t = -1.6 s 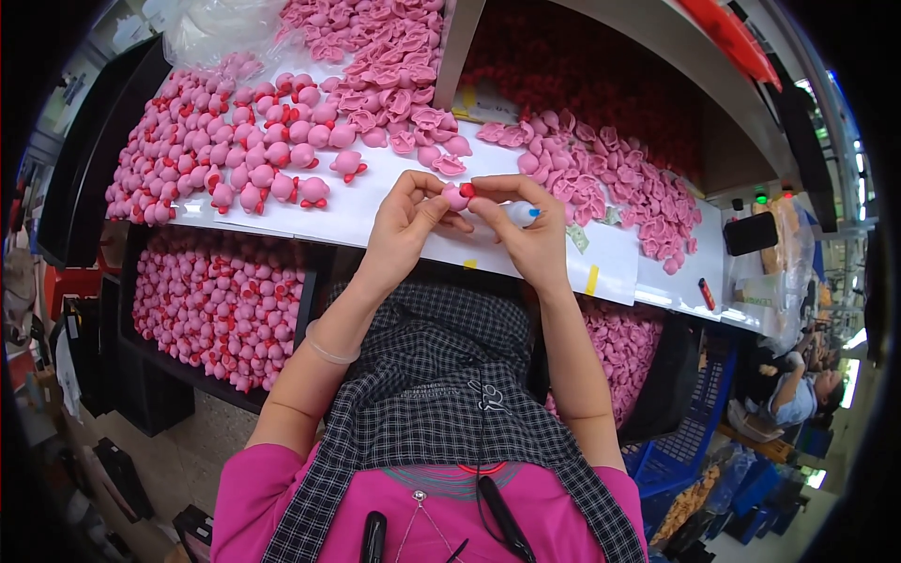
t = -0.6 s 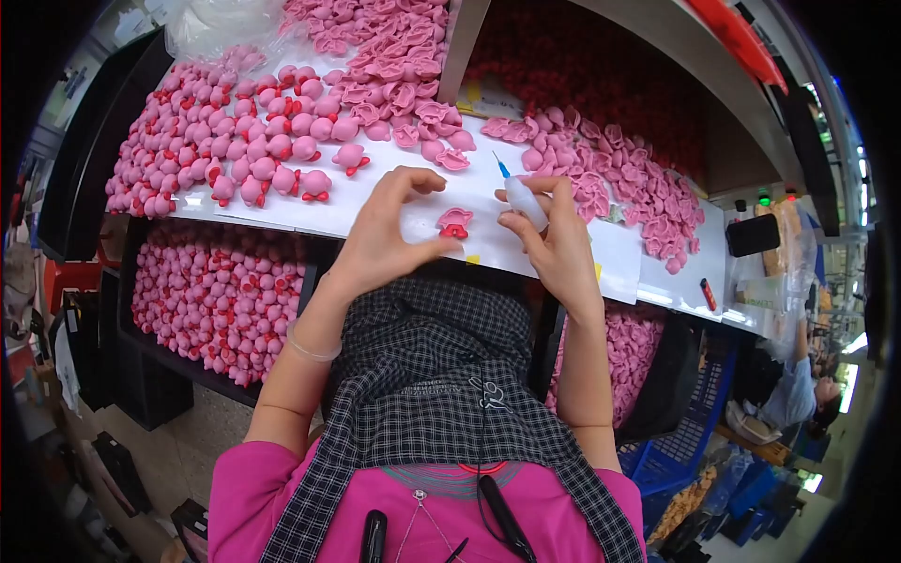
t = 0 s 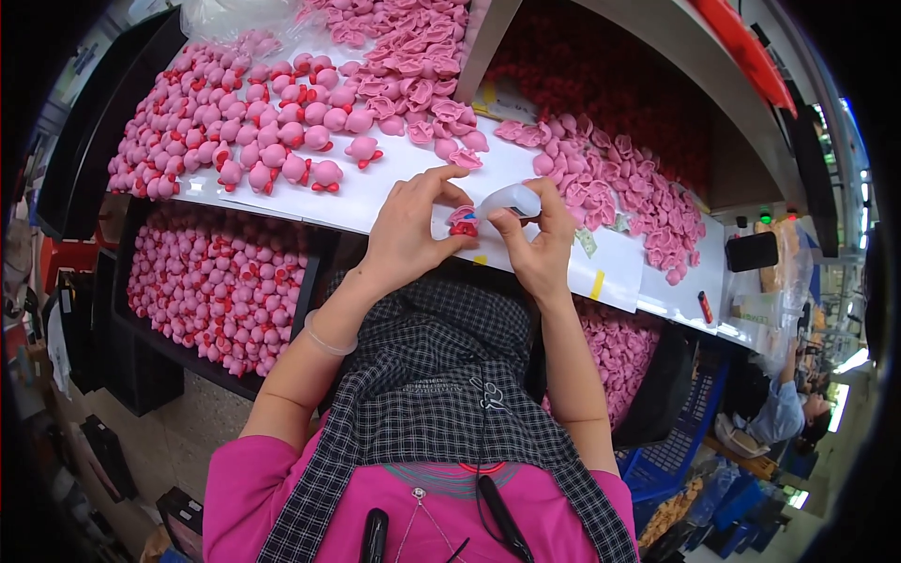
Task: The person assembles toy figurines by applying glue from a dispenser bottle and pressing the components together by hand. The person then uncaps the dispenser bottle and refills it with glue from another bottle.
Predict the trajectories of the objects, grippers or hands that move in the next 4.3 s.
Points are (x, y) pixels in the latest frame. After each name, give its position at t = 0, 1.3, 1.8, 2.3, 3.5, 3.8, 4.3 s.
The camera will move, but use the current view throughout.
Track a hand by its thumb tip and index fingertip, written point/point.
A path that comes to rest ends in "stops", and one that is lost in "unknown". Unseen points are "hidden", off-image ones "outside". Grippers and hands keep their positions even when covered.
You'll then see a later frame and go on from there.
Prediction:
glue dispenser bottle with blue tip: (510, 203) (534, 202) (543, 220) (601, 247) (626, 255) (561, 222) (522, 230)
pink figurine body shell: (462, 217) (463, 217) (467, 217) (472, 225) (481, 213) (483, 215) (476, 218)
pink figurine half shell: hidden hidden hidden hidden (551, 203) (536, 207) (480, 214)
left hand: (469, 242)/(465, 175) (469, 244)/(463, 169) (471, 244)/(466, 170) (464, 244)/(461, 176) (480, 237)/(474, 159) stops
right hand: (483, 212)/(505, 201) (513, 202)/(531, 200) (525, 222)/(544, 222) (587, 240)/(593, 236) (605, 237)/(612, 226) (542, 220)/(546, 198) (487, 228)/(491, 207)

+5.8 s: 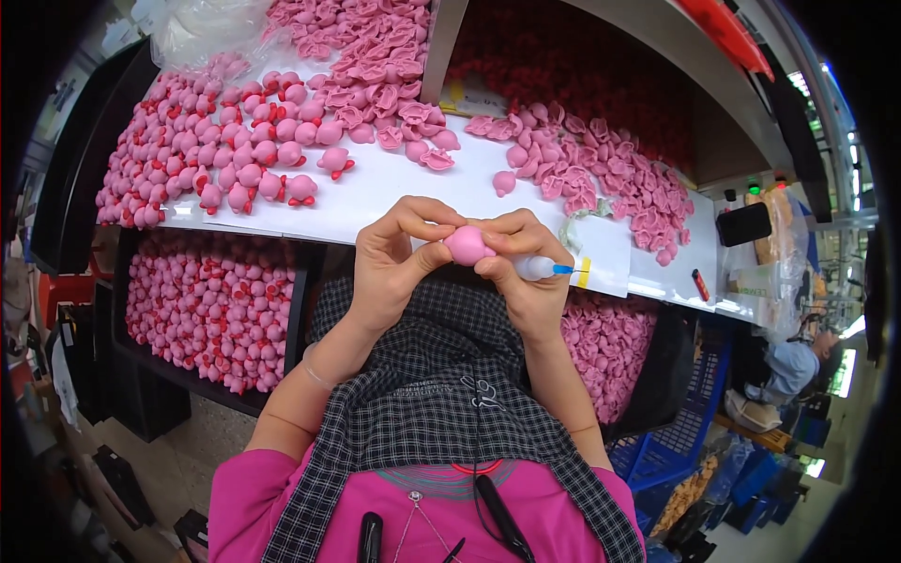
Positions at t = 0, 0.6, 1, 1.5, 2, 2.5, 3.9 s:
glue dispenser bottle with blue tip: (536, 267) (532, 257) (525, 266) (512, 245) (507, 243) (490, 129) (500, 181)
pink figurine body shell: (466, 246) (465, 239) (459, 241) (453, 234) (455, 233) (357, 172) (308, 156)
red figurine feet: hidden (486, 242) (477, 244) (435, 236) (438, 240) (349, 182) (300, 167)
pink figurine half shell: (467, 245) (465, 238) (458, 240) (454, 234) (458, 231) (359, 170) hidden
pink figurine body shell: (436, 162) (436, 162) (436, 162) (436, 162) (436, 162) (436, 162) (421, 189)
left hand: (452, 253)/(445, 243) (456, 257)/(470, 220) (461, 265)/(459, 228) (454, 251)/(461, 212) (453, 249)/(452, 218) (373, 174)/(353, 158) (416, 188)/(421, 177)
right hand: (471, 266)/(485, 246) (468, 260)/(494, 223) (466, 259)/(495, 231) (463, 249)/(483, 216) (459, 246)/(480, 213) (476, 143)/(482, 118) (454, 176)/(463, 160)

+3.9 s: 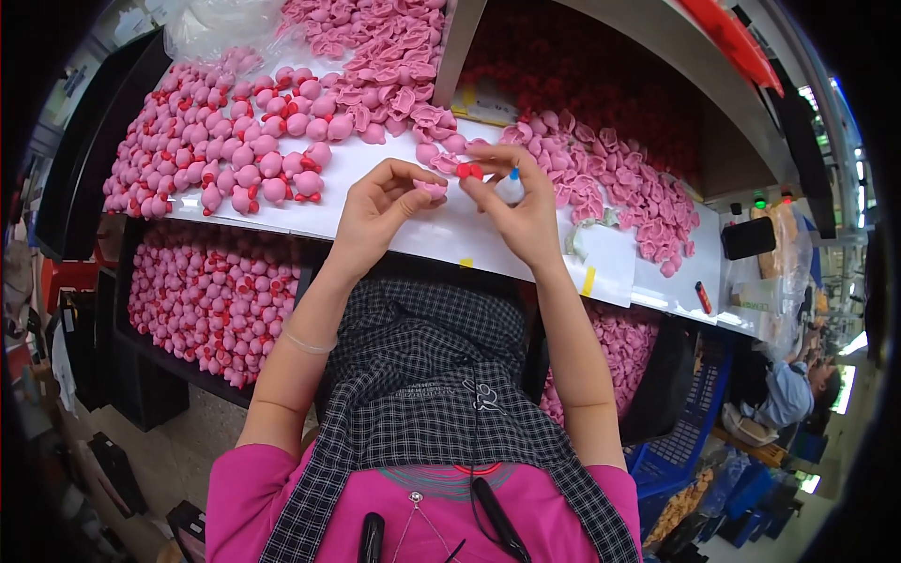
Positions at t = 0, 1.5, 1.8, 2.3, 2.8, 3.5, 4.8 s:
glue dispenser bottle with blue tip: (510, 187) (517, 201) (510, 200) (503, 199) (509, 190) (526, 194) (523, 196)
pink figurine body shell: (431, 191) (458, 208) stops
red figurine feet: (469, 170) (459, 221) stops
left hand: (426, 191)/(431, 180) (465, 230)/(448, 173) (465, 229)/(450, 171) (465, 230)/(448, 167) stops
right hand: (464, 180)/(473, 165) (497, 204)/(514, 197) (488, 203)/(503, 198) (480, 203)/(496, 198) (487, 192)/(503, 187) (504, 193)/(524, 186) (500, 201)/(514, 182)

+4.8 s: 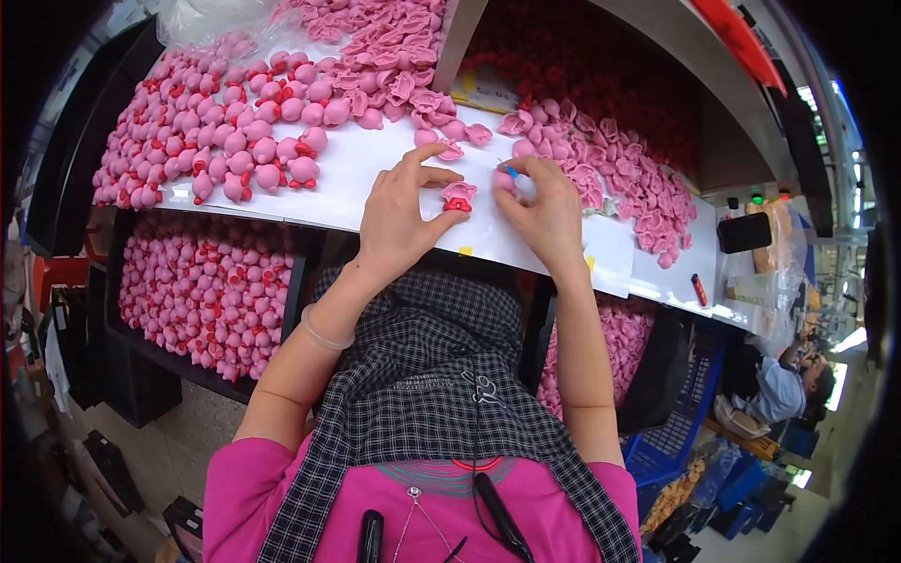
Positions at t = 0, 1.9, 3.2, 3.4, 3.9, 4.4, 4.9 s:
glue dispenser bottle with blue tip: (522, 184) (525, 233) (514, 223) (508, 219) (553, 100) (531, 113) (532, 188)
pink figurine body shell: (458, 193) (455, 218) (470, 218) (468, 211) (371, 156) (348, 145) (348, 145)
red figurine feet: (456, 205) (479, 221) (454, 221) (449, 216) (360, 164) (349, 159) (349, 159)
pink figurine half shell: (503, 180) (455, 217) (472, 215) (470, 209) (372, 154) (348, 146) hidden
pink figurine body shell: (449, 151) (449, 151) (449, 151) (449, 151) (449, 151) (446, 152) (462, 182)
left hand: (463, 216)/(444, 151) (462, 245)/(460, 202) (465, 230)/(470, 206) (460, 224)/(464, 201) (384, 164)/(369, 143) (444, 167)/(443, 142) (463, 193)/(467, 182)
right hand: (499, 189)/(513, 170) (464, 235)/(484, 203) (470, 219)/(497, 191) (462, 213)/(493, 195) (523, 100)/(538, 93) (513, 117)/(523, 102) (490, 184)/(498, 166)

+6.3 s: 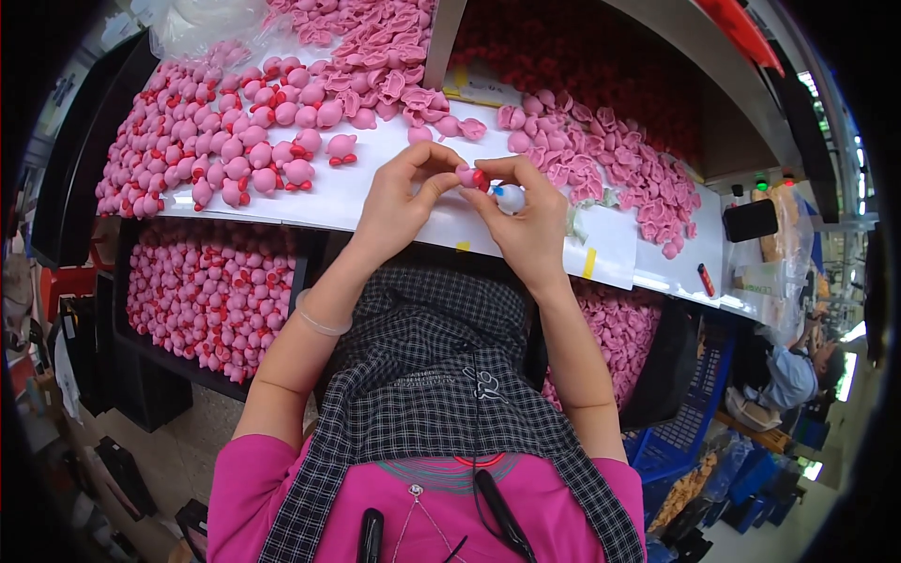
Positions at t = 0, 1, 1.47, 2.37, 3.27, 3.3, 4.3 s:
glue dispenser bottle with blue tip: (510, 198) (501, 180) (495, 177) (528, 194) (508, 137) (511, 143) (499, 194)
pink figurine body shell: (466, 176) (450, 194) (450, 194) (452, 192) (444, 184) (444, 183) (447, 198)
red figurine feet: (480, 180) (451, 207) (450, 207) (449, 207) (445, 197) (444, 196) (437, 205)
pink figurine half shell: (520, 142) (520, 142) (520, 142) (520, 142) (487, 142) (487, 148) (451, 196)
left hand: (450, 176)/(452, 159) (453, 219)/(442, 150) unknown
right hand: (465, 192)/(483, 169) (472, 186)/(495, 176) (471, 181)/(488, 177) (507, 191)/(524, 192) (482, 146)/(494, 126) (482, 154)/(494, 132) (449, 212)/(469, 162)

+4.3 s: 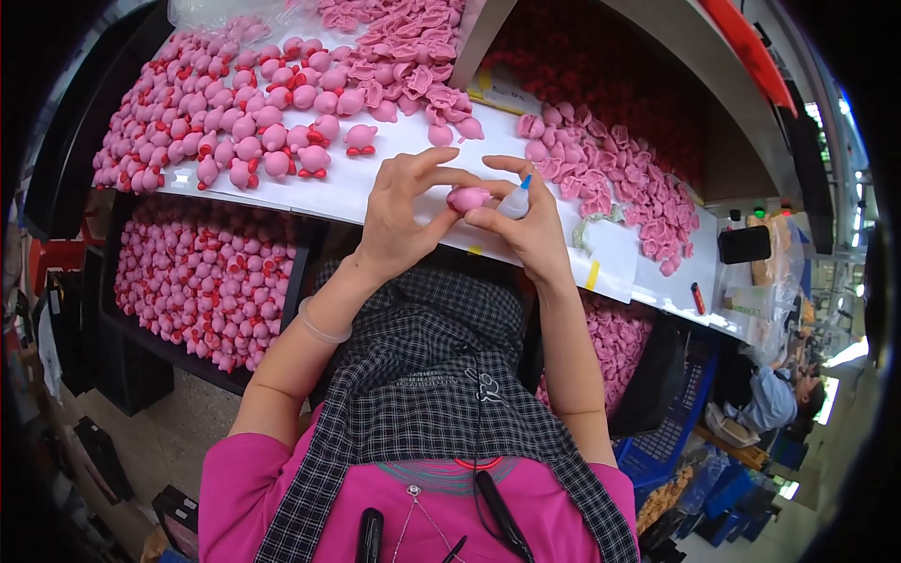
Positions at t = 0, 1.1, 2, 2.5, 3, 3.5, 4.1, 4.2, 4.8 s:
glue dispenser bottle with blue tip: (515, 201) (534, 238) (555, 271) (624, 261) (641, 273) (589, 250) (634, 259) (636, 262) (639, 247)
pink figurine body shell: (466, 200) (487, 234) (497, 241) (518, 240) (517, 226) (474, 234) (413, 179) (416, 180) (386, 169)
red figurine feet: (453, 205) hidden hidden (527, 239) (514, 242) (475, 248) (416, 191) (427, 177) hidden
pink figurine half shell: (470, 198) (488, 234) (502, 242) (523, 241) (520, 227) (479, 235) (413, 179) (416, 180) hidden
small pale green wiping cloth: (583, 235) (583, 235) (522, 241) (608, 238) (615, 249) stops
left hand: (448, 205)/(447, 150) (477, 258)/(465, 220) (501, 261)/(497, 225) (509, 265)/(514, 215) (486, 214)/(523, 204) (456, 232)/(480, 223) (419, 196)/(430, 162) (424, 198)/(425, 161) (391, 166)/(390, 131)
right hand: (465, 214)/(488, 166) (468, 269)/(485, 219) (519, 253)/(527, 250) (605, 232)/(615, 231) (633, 253)/(647, 248) (582, 259)/(590, 226) (622, 262)/(640, 261) (621, 265)/(644, 262) (641, 248)/(645, 251)

